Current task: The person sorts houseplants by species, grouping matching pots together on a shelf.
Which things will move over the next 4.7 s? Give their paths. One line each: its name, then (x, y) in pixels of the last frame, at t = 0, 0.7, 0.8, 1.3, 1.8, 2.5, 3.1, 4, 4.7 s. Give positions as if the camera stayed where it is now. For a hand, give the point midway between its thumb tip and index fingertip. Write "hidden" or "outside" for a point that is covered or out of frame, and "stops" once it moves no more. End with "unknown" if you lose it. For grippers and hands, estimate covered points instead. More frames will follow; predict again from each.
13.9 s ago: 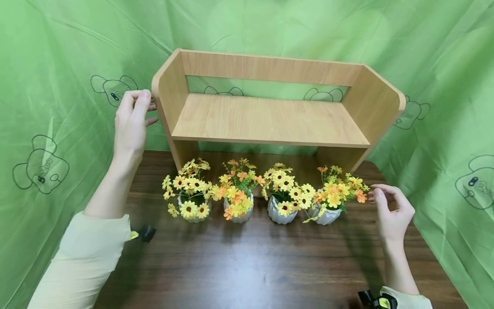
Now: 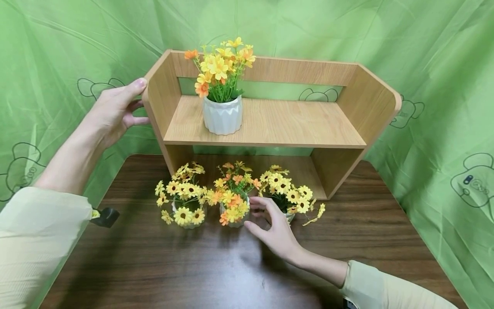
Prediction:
white pot of yellow and orange flowers: (234, 197) (234, 197) (234, 197) (234, 197) (234, 197) (234, 197) (231, 198) (234, 198) (256, 188)
right hand: (245, 213) (242, 217) (241, 215) (237, 210) (240, 208) (242, 207) (237, 207) (242, 201) (258, 191)

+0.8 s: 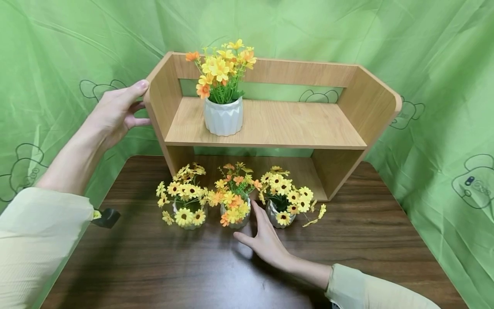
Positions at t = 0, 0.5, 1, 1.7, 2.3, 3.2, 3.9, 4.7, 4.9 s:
white pot of yellow and orange flowers: (235, 198) (235, 198) (235, 198) (235, 198) (232, 199) (235, 198) (257, 189) (304, 127) (315, 113)
right hand: (242, 216) (238, 211) (241, 209) (242, 208) (238, 208) (242, 202) (259, 192) unknown

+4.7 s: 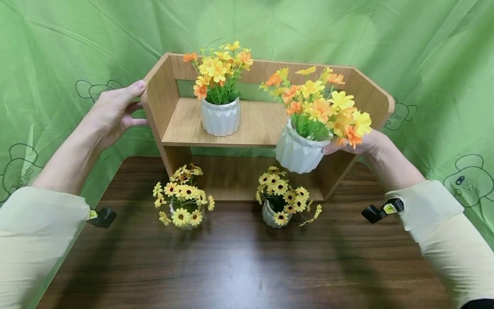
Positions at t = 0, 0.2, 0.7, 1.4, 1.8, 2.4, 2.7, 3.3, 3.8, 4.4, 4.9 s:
white pot of yellow and orange flowers: (299, 129) (310, 114) (305, 98) (300, 96) stops

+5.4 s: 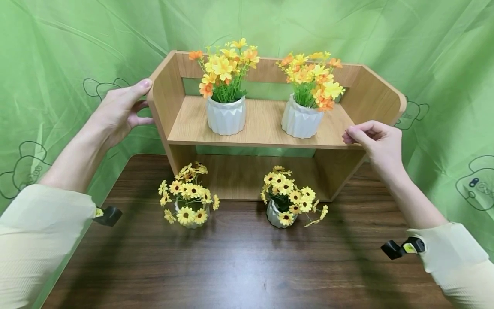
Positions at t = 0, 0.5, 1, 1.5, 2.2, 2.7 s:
right hand: (350, 130) (343, 154) (324, 178) (319, 197) (308, 212) (297, 214)

